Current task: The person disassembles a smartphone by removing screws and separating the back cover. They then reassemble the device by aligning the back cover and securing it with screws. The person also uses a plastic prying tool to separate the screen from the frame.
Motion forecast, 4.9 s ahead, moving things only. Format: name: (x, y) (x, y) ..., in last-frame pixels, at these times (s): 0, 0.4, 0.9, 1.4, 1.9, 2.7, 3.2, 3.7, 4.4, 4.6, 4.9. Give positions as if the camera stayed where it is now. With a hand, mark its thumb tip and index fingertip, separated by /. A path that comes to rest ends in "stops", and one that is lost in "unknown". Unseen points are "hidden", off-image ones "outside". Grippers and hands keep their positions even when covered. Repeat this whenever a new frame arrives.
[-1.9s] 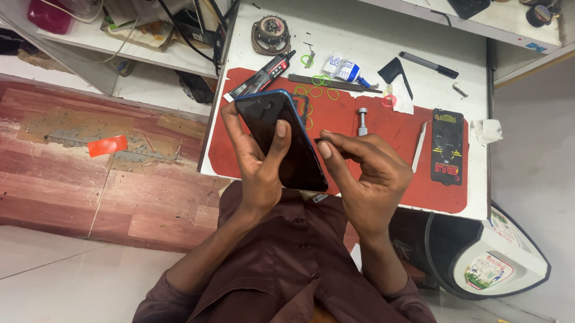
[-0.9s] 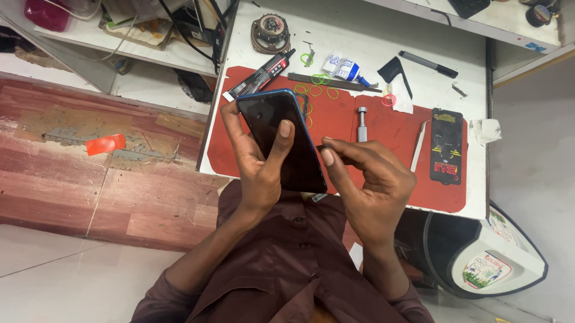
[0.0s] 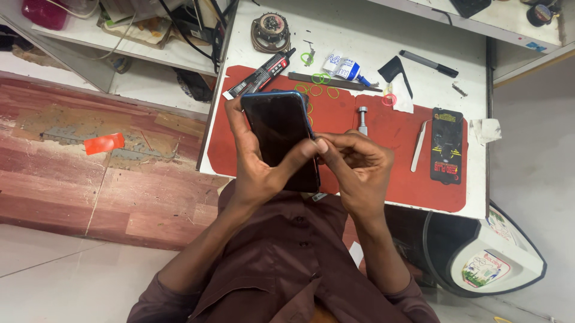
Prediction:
smartphone body with screen and battery: (281, 141) (282, 140) (285, 143) (290, 144) (292, 143) (300, 148) (310, 154) (308, 154) (320, 164) (302, 155) (265, 148)
blue phone midframe: (282, 140) (282, 140) (286, 142) (290, 142) (293, 141) (301, 146) (312, 152) (310, 151) (323, 161) (311, 155) (267, 148)
small flat gray prying blade: (314, 137) (316, 148) (315, 125) (320, 130) (325, 136) (340, 141) (350, 145) (344, 141) (335, 135) (354, 122) (384, 133)
left hand: (312, 143)/(266, 101) (311, 161)/(270, 96) (318, 161)/(274, 101) (328, 157)/(276, 110) (320, 154)/(282, 106) (316, 164)/(288, 109) (317, 177)/(300, 115) (315, 172)/(302, 119) (320, 188)/(321, 111) (315, 180)/(296, 99) (242, 131)/(295, 94)
right hand: (323, 144)/(321, 137) (326, 151)/(330, 141) (322, 132)/(326, 120) (322, 137)/(332, 132) (336, 140)/(340, 133) (336, 134)/(339, 122) (353, 143)/(357, 126) (336, 145)/(345, 140) (343, 133)/(343, 123) (363, 117)/(363, 107) (386, 127)/(388, 120)

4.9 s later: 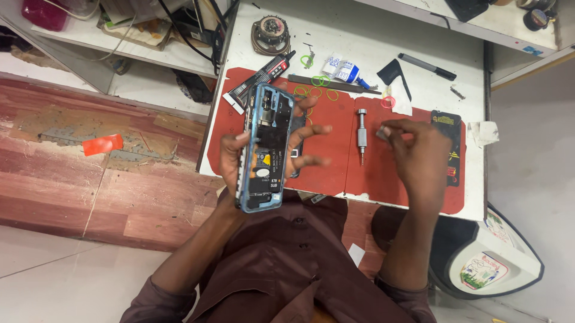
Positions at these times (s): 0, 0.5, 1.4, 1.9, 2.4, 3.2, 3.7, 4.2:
smartphone body with screen and battery: (265, 149) (277, 154) (277, 154) (275, 154) (279, 154) (274, 150) (274, 147) (265, 138)
blue phone midframe: (267, 149) (281, 154) (282, 153) (280, 153) (290, 153) (294, 158) (309, 144) (363, 132)
left hand: (242, 132)/(295, 95) (257, 130)/(308, 106) (261, 126)/(291, 127) (258, 119)/(290, 116) (273, 117)/(281, 102) (271, 108)/(288, 97) (271, 111)/(291, 98) (239, 100)/(267, 76)
right hand: (385, 127)/(387, 120) (312, 140)/(320, 106) (302, 147)/(305, 123) (302, 154)/(307, 127) (311, 154)/(311, 133) (321, 150)/(311, 119) (339, 137)/(332, 121) (371, 111)/(375, 101)

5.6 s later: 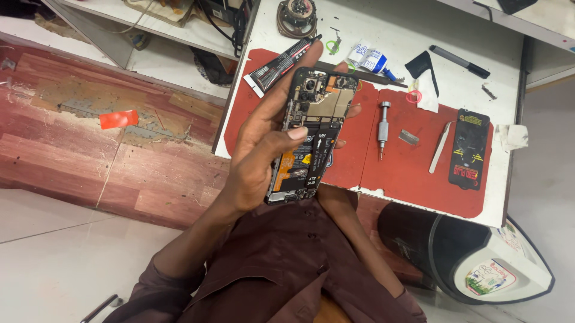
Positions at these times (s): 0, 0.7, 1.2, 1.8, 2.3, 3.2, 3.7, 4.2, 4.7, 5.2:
smartphone body with screen and battery: (311, 135) (251, 107) (269, 117) (265, 116) (283, 126) (310, 143) (316, 150) (312, 149) (304, 152) (314, 151)
left hand: (299, 134)/(308, 55) (235, 86)/(231, 20) (254, 93)/(260, 30) (254, 91)/(263, 47) (258, 91)/(288, 52) (290, 125)/(318, 58) (297, 139)/(321, 68) (289, 118)/(316, 70) (304, 126)/(321, 66) (288, 106)/(323, 66)
right hand: (313, 176)/(314, 161) (308, 216)/(299, 202) (317, 124)/(321, 109) (322, 116)/(327, 107) (322, 120)/(327, 107) (326, 118)/(320, 120) (354, 134)/(320, 126) (322, 116)/(311, 129) (327, 115)/(331, 99) (324, 169)/(319, 138)

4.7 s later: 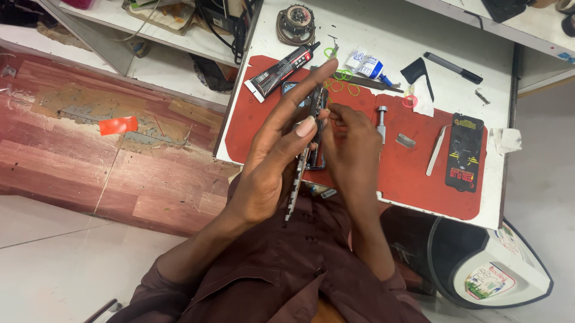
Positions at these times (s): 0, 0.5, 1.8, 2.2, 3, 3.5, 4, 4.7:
smartphone body with screen and battery: (305, 153) (315, 152) (337, 181) (338, 181) (339, 163) (333, 155) (336, 138) (329, 138)
left hand: (305, 127)/(321, 70) (289, 107)/(323, 69) (331, 183)/(337, 96) (338, 180)/(339, 97) (316, 147)/(309, 67) (315, 126)/(305, 62) (345, 200)/(369, 156) (329, 202)/(354, 171)
right hand: (327, 118)/(331, 102) (325, 170)/(320, 140) (354, 200)/(338, 160) (353, 202)/(335, 160) (349, 185)/(352, 144) (361, 161)/(346, 130) (364, 149)/(361, 114) (348, 151)/(347, 119)

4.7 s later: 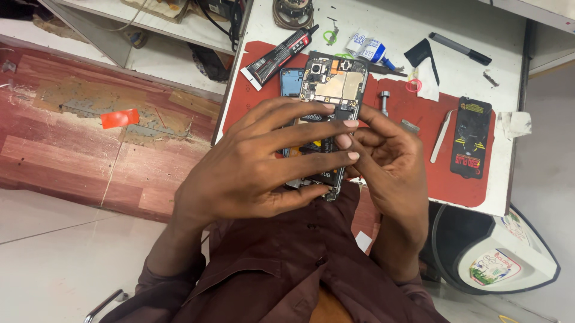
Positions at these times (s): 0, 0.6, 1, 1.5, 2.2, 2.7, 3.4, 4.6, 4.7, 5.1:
smartphone body with screen and battery: (325, 126) (330, 125) (330, 128) (326, 131) (325, 132) (382, 115) (381, 116) (351, 110) stops
blue phone midframe: (292, 99) (292, 99) (292, 99) (292, 99) (292, 99) (292, 99) (306, 111) (305, 106) stops
left hand: (325, 193)/(350, 159) (327, 168)/(329, 145) (309, 113)/(309, 95) (309, 113)/(305, 99) (309, 106)/(308, 99) (290, 110)/(300, 100) (321, 155)/(307, 91) (337, 177)/(340, 162) (342, 174)/(340, 159) (337, 174)/(338, 159)
right hand: (345, 139)/(344, 105) (352, 134)/(350, 102) (355, 141)/(352, 107) (347, 143)/(348, 106) (339, 142)/(340, 109) (394, 125)/(401, 100) (396, 124)/(402, 99) (375, 116)/(370, 89) (372, 117)/(372, 86) (364, 117)/(370, 83)

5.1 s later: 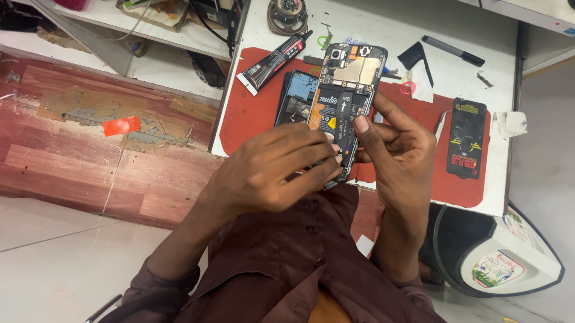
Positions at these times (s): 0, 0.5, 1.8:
smartphone body with screen and battery: (342, 115) (343, 116) (301, 66)
left hand: (332, 175)/(333, 161) (328, 179)/(330, 162) (318, 133)/(279, 52)
right hand: (358, 119)/(364, 86) (364, 123)/(369, 91) (340, 84)/(341, 50)

